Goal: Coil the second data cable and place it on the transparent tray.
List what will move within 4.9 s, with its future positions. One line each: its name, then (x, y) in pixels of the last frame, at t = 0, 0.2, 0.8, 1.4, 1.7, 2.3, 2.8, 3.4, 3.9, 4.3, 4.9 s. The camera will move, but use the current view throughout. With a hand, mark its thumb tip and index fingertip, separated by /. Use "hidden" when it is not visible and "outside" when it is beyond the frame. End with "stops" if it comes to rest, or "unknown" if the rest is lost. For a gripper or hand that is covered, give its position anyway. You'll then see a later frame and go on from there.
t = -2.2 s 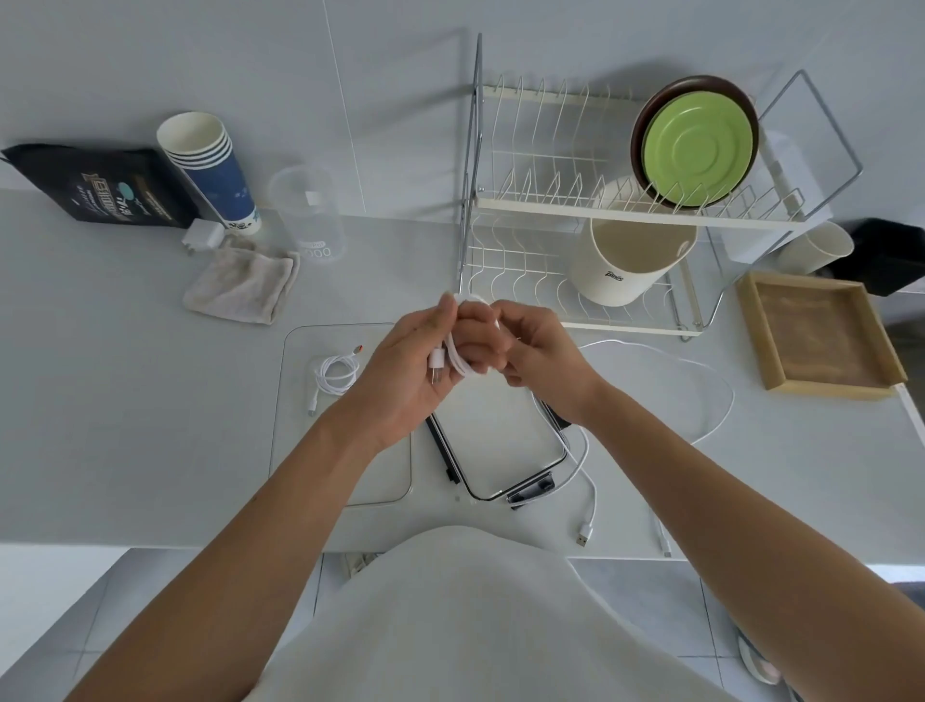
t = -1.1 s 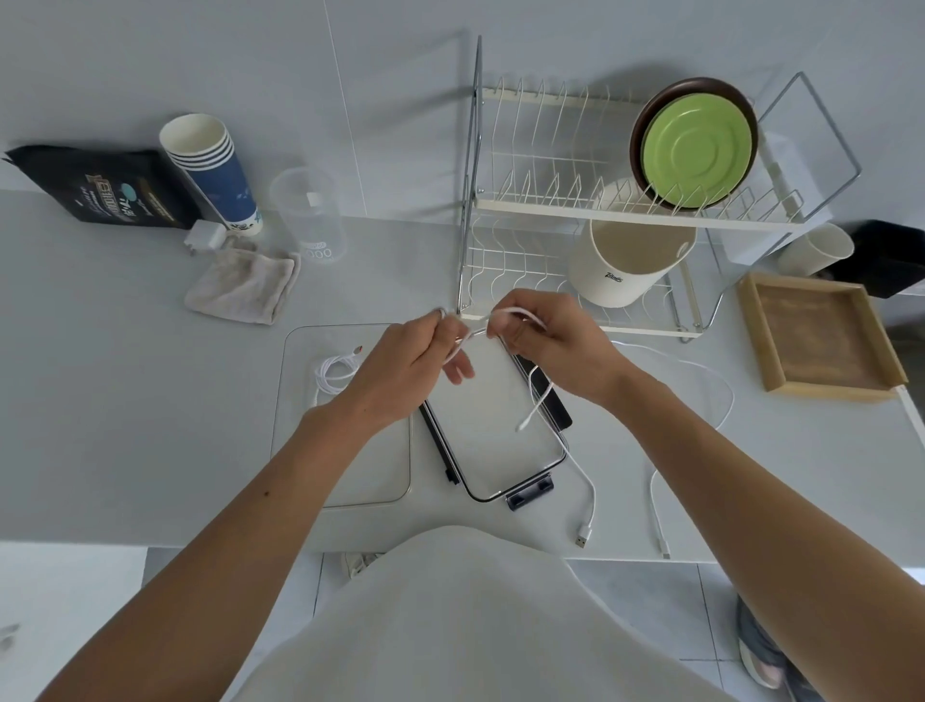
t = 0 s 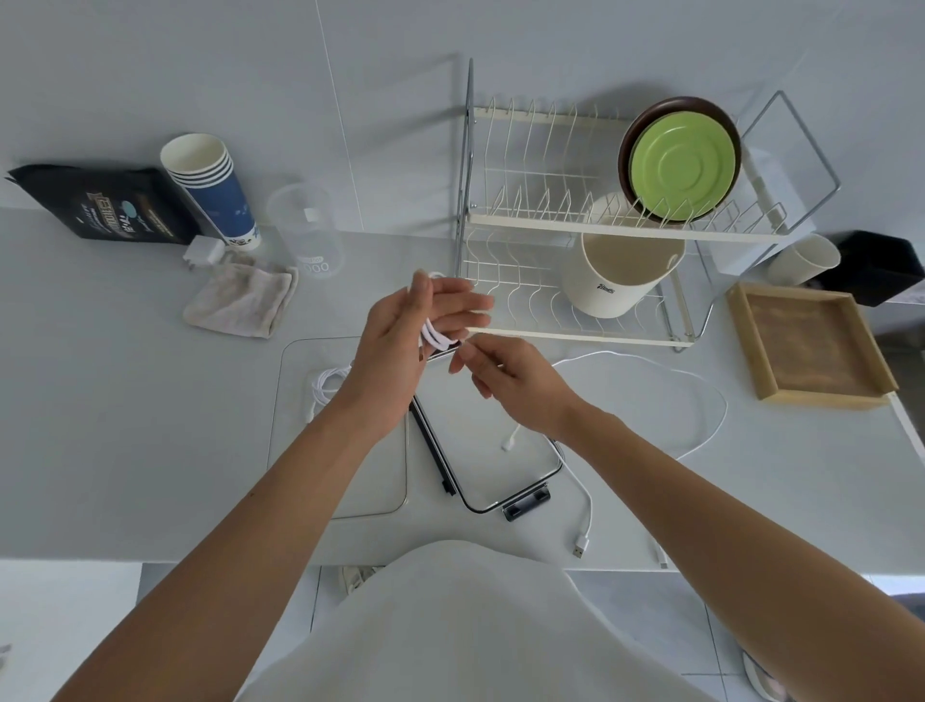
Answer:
white data cable: (438, 339) (435, 326) (461, 345) (458, 345) (472, 349) (470, 335) (471, 334) (471, 343) (474, 336) (469, 339) (451, 334)
left hand: (425, 275)/(475, 292) (426, 274)/(464, 270) (452, 310)/(466, 340) (450, 294)/(450, 385) (461, 314)/(423, 373) (447, 292)/(455, 349) (442, 292)/(458, 331) (448, 295)/(447, 336) (453, 291)/(462, 327) (449, 295)/(457, 326) (440, 295)/(433, 332)
right hand: (463, 345)/(456, 373) (460, 360)/(455, 382) (477, 349)/(485, 362) (477, 299)/(488, 311) (475, 301)/(462, 338) (482, 297)/(474, 329) (481, 287)/(482, 318) (485, 302)/(484, 303) (482, 304)/(478, 309) (468, 305)/(454, 317) (464, 341)/(455, 336)

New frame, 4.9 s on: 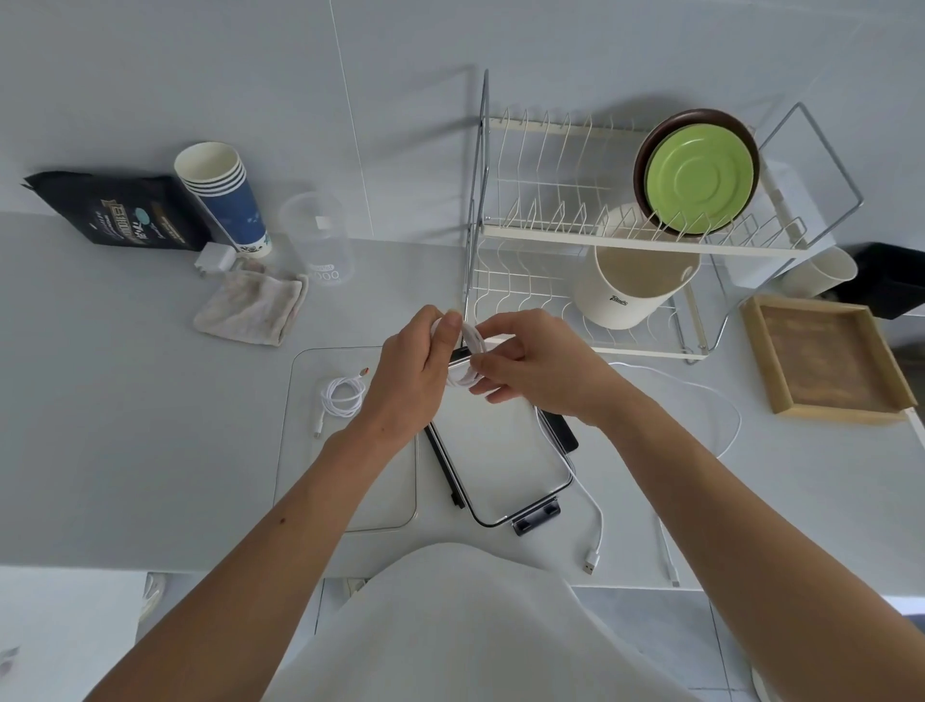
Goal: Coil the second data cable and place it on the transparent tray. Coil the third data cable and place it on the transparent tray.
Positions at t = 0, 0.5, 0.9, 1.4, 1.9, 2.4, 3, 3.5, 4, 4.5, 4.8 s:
white data cable: (467, 352) (460, 356) (462, 356) (453, 357) (394, 398) (350, 440) (337, 447) stops
left hand: (455, 311)/(449, 349) (451, 309)/(428, 355) (446, 316)/(436, 355) (437, 317)/(447, 342) (381, 392)/(390, 382) (338, 455)/(343, 441) (327, 474)/(323, 462) (323, 473)/(326, 463) (323, 435)/(326, 418) (476, 403)/(478, 380) (548, 450)/(540, 420)
right hand: (479, 358)/(469, 352) (486, 363)/(490, 369) (466, 368)/(480, 363) (460, 341)/(453, 353) (411, 388)/(410, 389) (373, 433)/(363, 430) (363, 444)/(357, 440) (365, 443)/(354, 441) (374, 416)/(362, 404) (535, 402)/(530, 376) (589, 460)/(596, 433)

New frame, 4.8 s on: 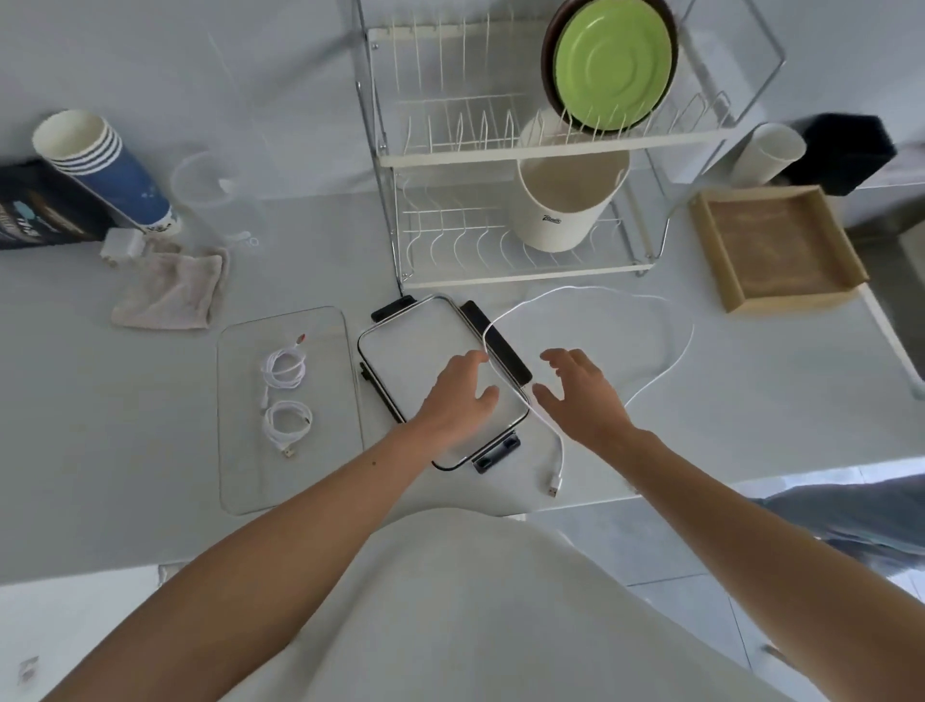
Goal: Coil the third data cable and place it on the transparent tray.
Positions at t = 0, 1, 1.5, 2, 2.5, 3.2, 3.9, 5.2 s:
white data cable: (636, 295) (632, 295) (608, 301) (587, 320) (446, 274) (422, 392) (415, 298) (385, 325)
left hand: (495, 387)/(486, 358) (499, 375)/(503, 385) (464, 358)/(477, 371) (432, 362)/(453, 376) (411, 380)/(433, 404) (318, 304)/(343, 284) (356, 333)/(401, 344) (272, 284)/(321, 263)
right hand: (539, 390)/(545, 362) (514, 416)/(515, 412) (505, 348)/(482, 327) (473, 312)/(466, 314) (462, 286)/(454, 297) (380, 413)/(390, 419) (378, 307)/(382, 324) (365, 382)/(361, 382)

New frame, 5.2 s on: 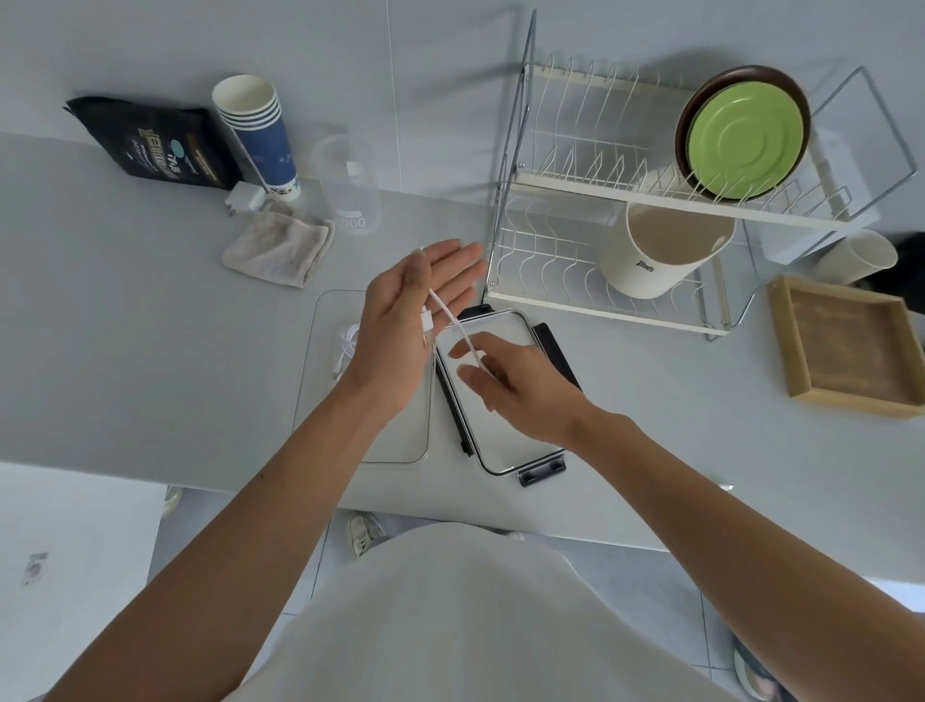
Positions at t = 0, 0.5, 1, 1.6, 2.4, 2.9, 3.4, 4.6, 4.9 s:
white data cable: (457, 324) (476, 335) (473, 326) (461, 316) (463, 338) (490, 324) (489, 296) (479, 324) (490, 317)
left hand: (425, 254)/(465, 247) (450, 284)/(474, 297) (481, 302)/(506, 346) (454, 258)/(500, 270) (464, 281)/(484, 310) (484, 315)/(505, 367) (479, 280)/(498, 323) (472, 290)/(491, 327) (508, 312)/(525, 354)
right hand: (466, 363)/(458, 362) (485, 331)/(479, 337) (487, 295)/(501, 300) (482, 321)/(479, 341) (484, 340)/(494, 347) (504, 293)/(515, 289) (497, 272)/(497, 292) (502, 273)/(509, 292) (494, 252)/(499, 273)

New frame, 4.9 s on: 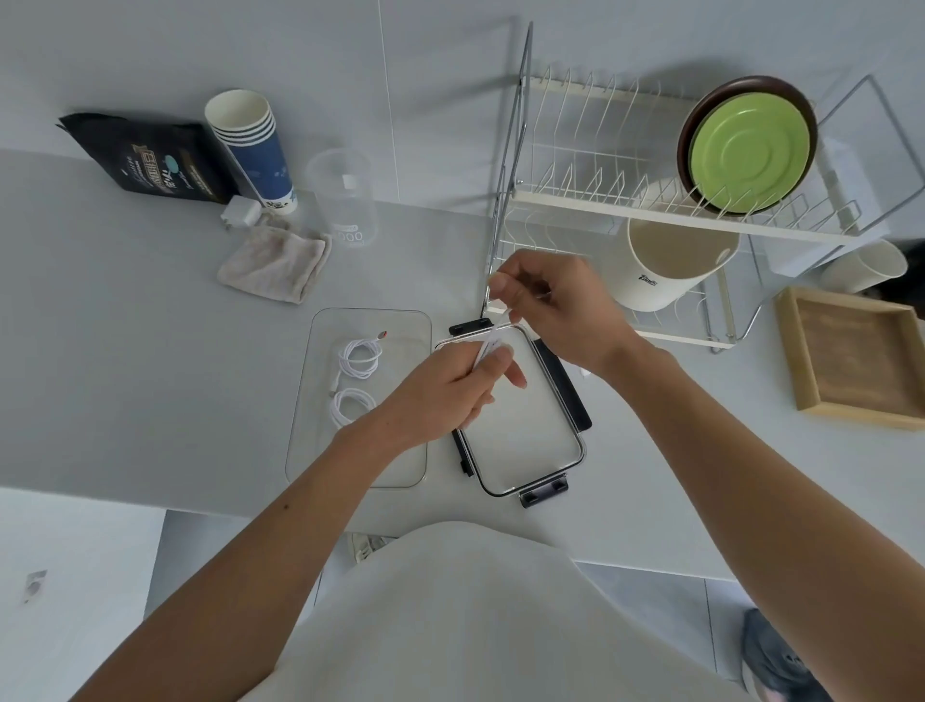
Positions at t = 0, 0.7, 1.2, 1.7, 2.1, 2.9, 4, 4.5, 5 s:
white data cable: (487, 344) (448, 326) (430, 311) (465, 365) (477, 390) (499, 376) (497, 362) (484, 362) (489, 361)
left hand: (505, 340)/(523, 383) (447, 291)/(488, 305) (442, 287)/(456, 295) (479, 317)/(495, 363) (496, 354)/(514, 398) (495, 356)/(498, 366) (473, 329)/(492, 323) (470, 317)/(483, 311) (471, 320)/(478, 334)
right hand: (490, 278)/(496, 299) (482, 339)/(478, 359) (480, 359)/(475, 373) (492, 351)/(505, 352) (490, 364)/(494, 369) (490, 335)/(504, 345) (504, 321)/(503, 314) (493, 345)/(486, 324) (493, 354)/(498, 338)

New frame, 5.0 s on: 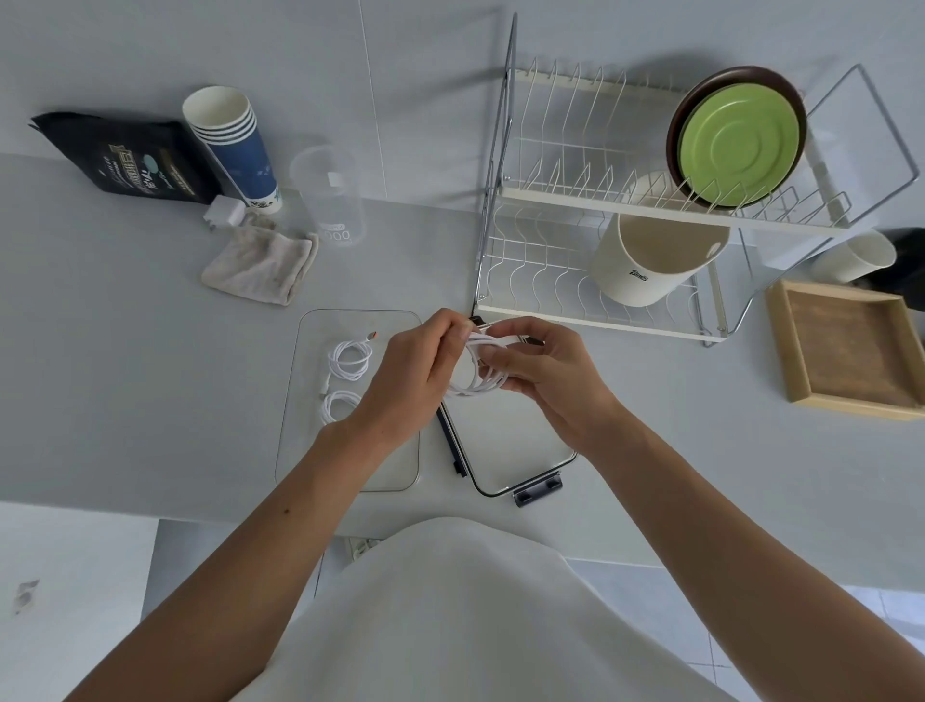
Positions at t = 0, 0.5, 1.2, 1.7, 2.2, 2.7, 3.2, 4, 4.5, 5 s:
white data cable: (478, 363) (479, 359) (486, 365) (488, 365) (488, 362) (492, 355) (491, 361) (464, 362) (427, 382) (377, 415)
left hand: (459, 322)/(468, 336) (454, 317)/(473, 329) (464, 327)/(485, 327) (468, 324)/(480, 336) (468, 324)/(468, 345) (465, 322)/(462, 358) (478, 323)/(479, 345) (442, 322)/(434, 356) (400, 361)/(408, 363) (350, 411)/(363, 400)
right hand: (482, 356)/(488, 339) (482, 354)/(479, 341) (487, 366)/(476, 345) (487, 357)/(485, 347) (484, 358)/(490, 344) (478, 362)/(486, 334) (516, 331)/(521, 336) (499, 329)/(495, 333) (433, 372)/(443, 359) (391, 419)/(392, 399)

